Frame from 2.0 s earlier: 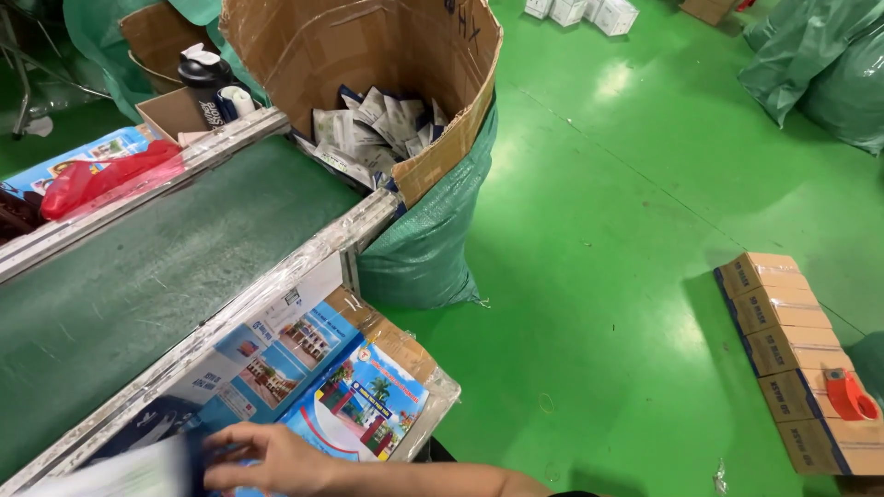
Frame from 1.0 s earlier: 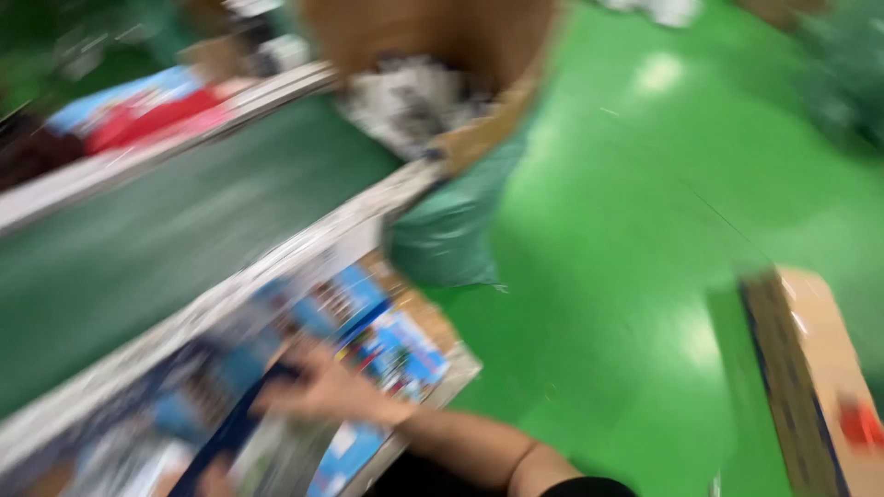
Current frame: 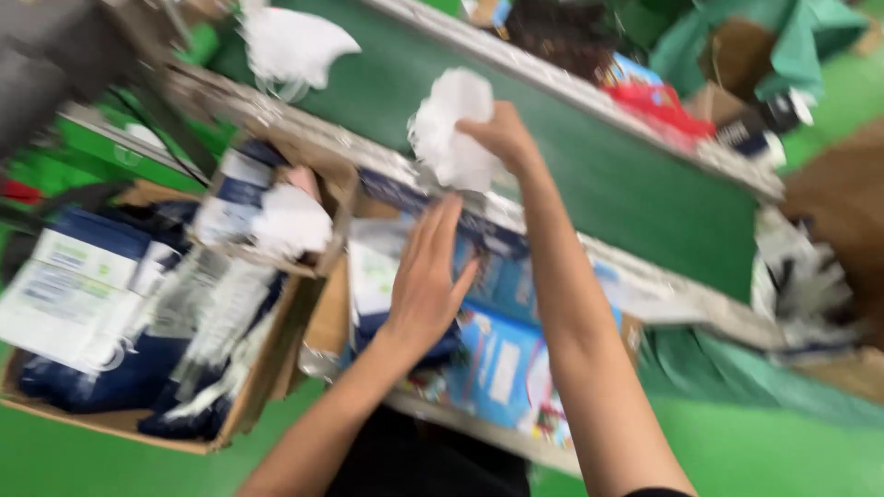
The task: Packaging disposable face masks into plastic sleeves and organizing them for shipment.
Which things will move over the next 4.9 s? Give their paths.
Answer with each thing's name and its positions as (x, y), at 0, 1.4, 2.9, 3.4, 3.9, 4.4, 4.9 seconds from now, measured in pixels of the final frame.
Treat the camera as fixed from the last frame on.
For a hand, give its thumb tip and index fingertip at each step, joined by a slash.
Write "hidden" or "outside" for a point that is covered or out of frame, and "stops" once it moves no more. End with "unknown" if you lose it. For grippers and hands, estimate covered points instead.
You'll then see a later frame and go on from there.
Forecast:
white and navy plastic sleeve: (378, 276) (461, 325) (558, 331) (606, 370) (514, 395) (628, 413) (832, 310)
stack of white face masks: (453, 128) (550, 373) hidden hidden hidden hidden hidden
left hand: (473, 266)/(457, 209) (436, 349)/(435, 341) unknown
right hand: (458, 132)/(468, 119) (563, 354)/(563, 339) (498, 360)/(497, 353) (534, 363)/(534, 344) (546, 396)/(555, 382) (606, 377)/(610, 360) (470, 74)/(486, 64)

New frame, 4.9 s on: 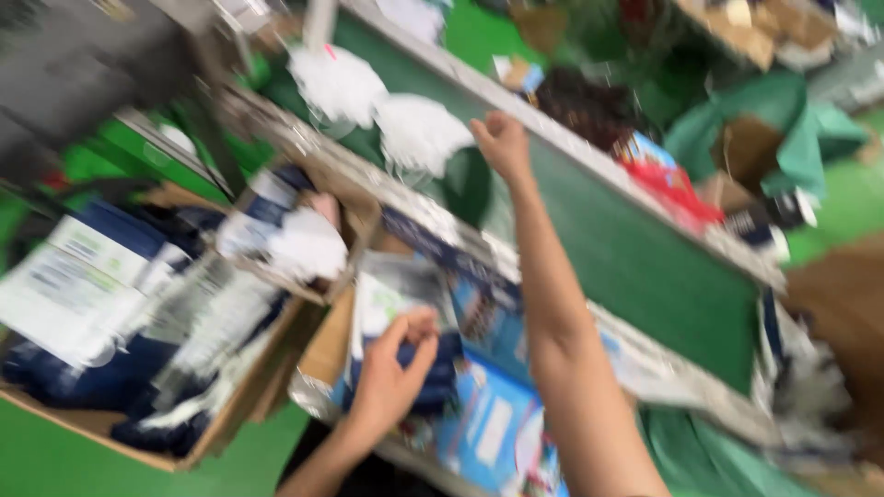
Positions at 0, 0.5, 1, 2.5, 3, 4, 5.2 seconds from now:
white and navy plastic sleeve: (403, 301) (403, 301) (403, 301) (456, 341) (511, 360) (519, 358) (539, 369)
stack of white face masks: (420, 133) (482, 241) (579, 455) (482, 421) (517, 442) (550, 448) (559, 393)
left hand: (432, 342)/(431, 318) (479, 303)/(485, 250) (550, 470)/(576, 412) (472, 379)/(473, 374) (493, 404)/(492, 377) (536, 406)/(530, 387) (545, 424)/(544, 413)
right hand: (472, 126)/(487, 119) (487, 257)/(497, 231) (553, 454)/(581, 418) (492, 392)/(495, 393) (523, 404)/(531, 386) (567, 409)/(607, 399) (543, 426)/(540, 414)

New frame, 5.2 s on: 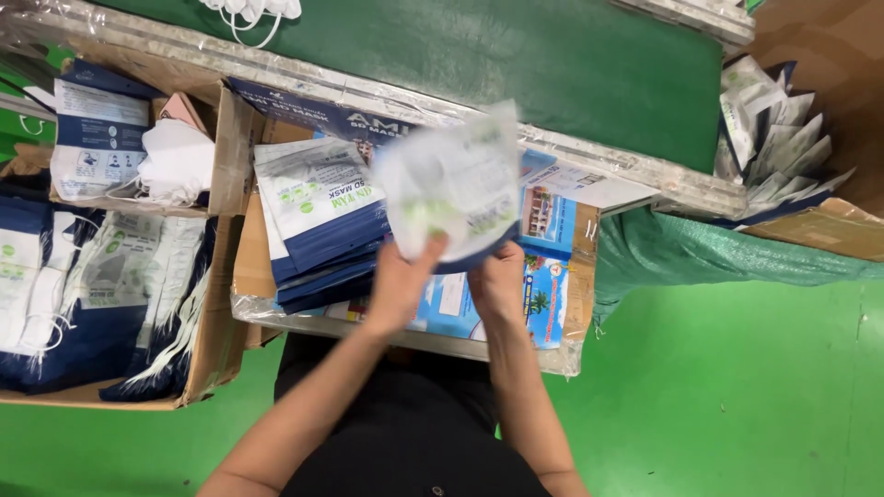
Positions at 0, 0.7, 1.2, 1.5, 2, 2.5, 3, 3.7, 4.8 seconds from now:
white and navy plastic sleeve: (453, 191) (418, 248) (457, 251) (639, 142) (703, 56) (703, 56) (703, 56) hidden hidden
white and navy plastic sleeve: (323, 199) (323, 199) (323, 199) (323, 199) (323, 199) (323, 199) (323, 199) (306, 196) (279, 151)
stack of white face masks: (253, 8) (253, 8) (253, 8) (253, 8) outside (462, 232) (504, 260) (382, 243) (339, 222)
left hand: (446, 241)/(449, 231) (414, 254)/(414, 229) (441, 236)/(437, 231) (405, 225)/(396, 189) (304, 201)/(293, 166) (456, 237)/(463, 207) (484, 260)/(491, 205) (363, 228)/(360, 220) (339, 208)/(340, 184)
right hand: (456, 244)/(453, 234) (443, 247)/(430, 222) (503, 224)/(506, 219) (658, 150)/(675, 146) outside (509, 236)/(532, 178) (505, 280)/(518, 228) (409, 216)/(413, 198) (357, 244)/(357, 231)

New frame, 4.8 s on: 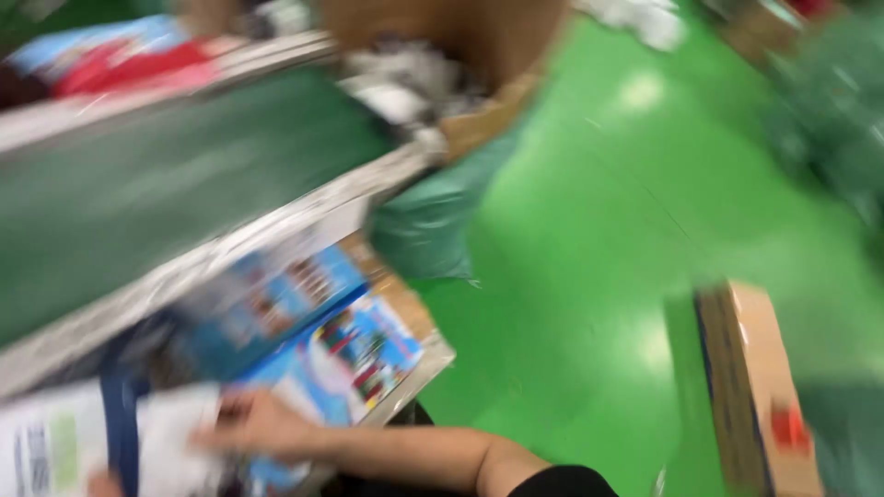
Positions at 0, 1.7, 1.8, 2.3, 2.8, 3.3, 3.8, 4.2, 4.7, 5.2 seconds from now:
white and navy plastic sleeve: (66, 442) hidden (224, 431) (284, 423) (328, 220) (236, 174) hidden hidden hidden hidden
white and navy plastic sleeve: hidden hidden hidden (185, 429) (185, 429) (163, 411) (187, 421) stops
stack of white face masks: outside outside outside outside outside outside (108, 257) (242, 274) (383, 331) (405, 339)
pile of white and navy plastic sleeves: (139, 463) (139, 463) (139, 463) (139, 463) (192, 451) (176, 424) (212, 439) stops
right hand: (215, 438)/(209, 427) (260, 387)/(255, 348) (285, 353)/(280, 317) (331, 339)/(327, 335) (331, 245)/(324, 227) (166, 377)/(144, 352) (36, 285)/(16, 231) (209, 332)/(186, 295) (377, 366)/(363, 310) (400, 333)/(388, 299)

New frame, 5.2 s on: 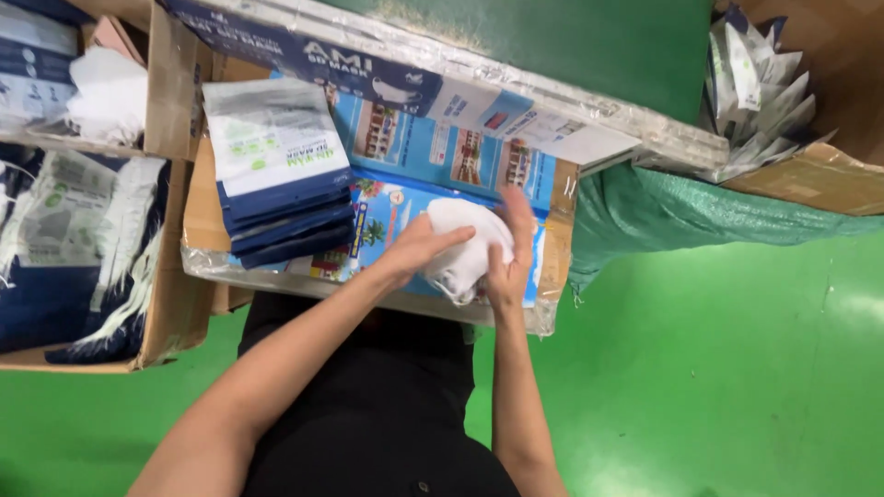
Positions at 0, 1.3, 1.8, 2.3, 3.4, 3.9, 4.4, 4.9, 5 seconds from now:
white and navy plastic sleeve: (276, 146) (306, 173) (372, 195) (366, 228) (392, 192) (424, 241) (414, 213) (629, 118) (649, 85)
stack of white face masks: (467, 246) (343, 251) (364, 313) (359, 313) (363, 225) hidden hidden hidden hidden
left hand: (471, 243)/(467, 212) (263, 220)/(255, 218) (318, 283)/(315, 253) (326, 276)/(355, 263) (361, 278)/(367, 257) (289, 319)/(221, 274) (230, 266)/(217, 274) (262, 254)/(250, 227) (258, 241)/(252, 215)
right hand: (495, 238)/(512, 203) (353, 210)/(364, 201) (376, 259)/(388, 230) (391, 306)/(380, 286) (392, 269)/(391, 247) (430, 258)/(426, 250) (421, 202)/(416, 195) (581, 125)/(607, 142) (505, 37)/(521, 11)

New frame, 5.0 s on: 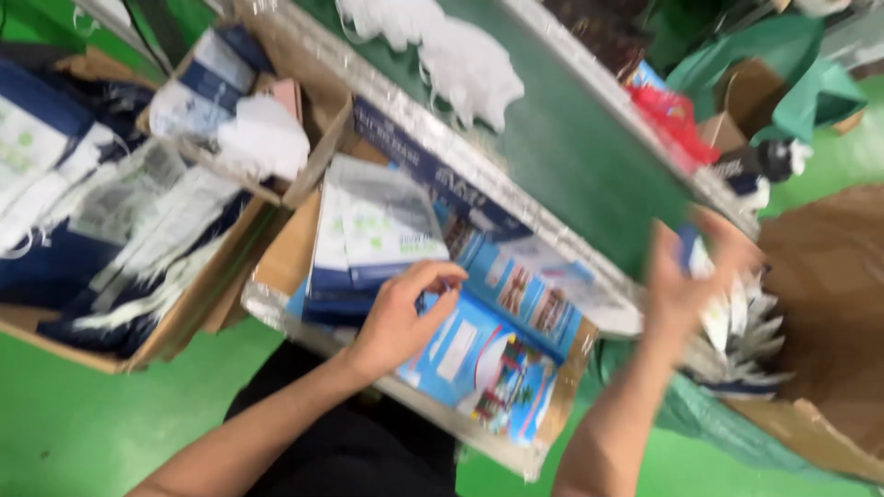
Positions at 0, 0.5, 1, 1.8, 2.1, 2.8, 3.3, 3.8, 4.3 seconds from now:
white and navy plastic sleeve: (716, 287) (752, 303) stops
white and navy plastic sleeve: (384, 224) (384, 224) (384, 224) (384, 224) (384, 224) (400, 238) (468, 256) (484, 243) (556, 270)
stack of white face masks: (471, 72) (493, 84) (544, 328) (544, 364) (559, 360) (473, 337) (497, 355) (508, 356) hidden
left hand: (457, 298)/(463, 278) (470, 236)/(476, 207) (494, 329)/(521, 303) (517, 358)/(515, 336) (526, 370)/(532, 330) (438, 300)/(437, 294) (485, 330)/(489, 324) (490, 303)/(486, 291) (513, 343)/(512, 310)
right hand: (666, 230)/(687, 223) (499, 112)/(529, 85) (543, 358)/(577, 312) (531, 384)/(576, 342) (540, 375)/(575, 345) (493, 312)/(495, 297) (492, 315)/(505, 301) (532, 332)/(523, 313) (541, 333)/(542, 318)

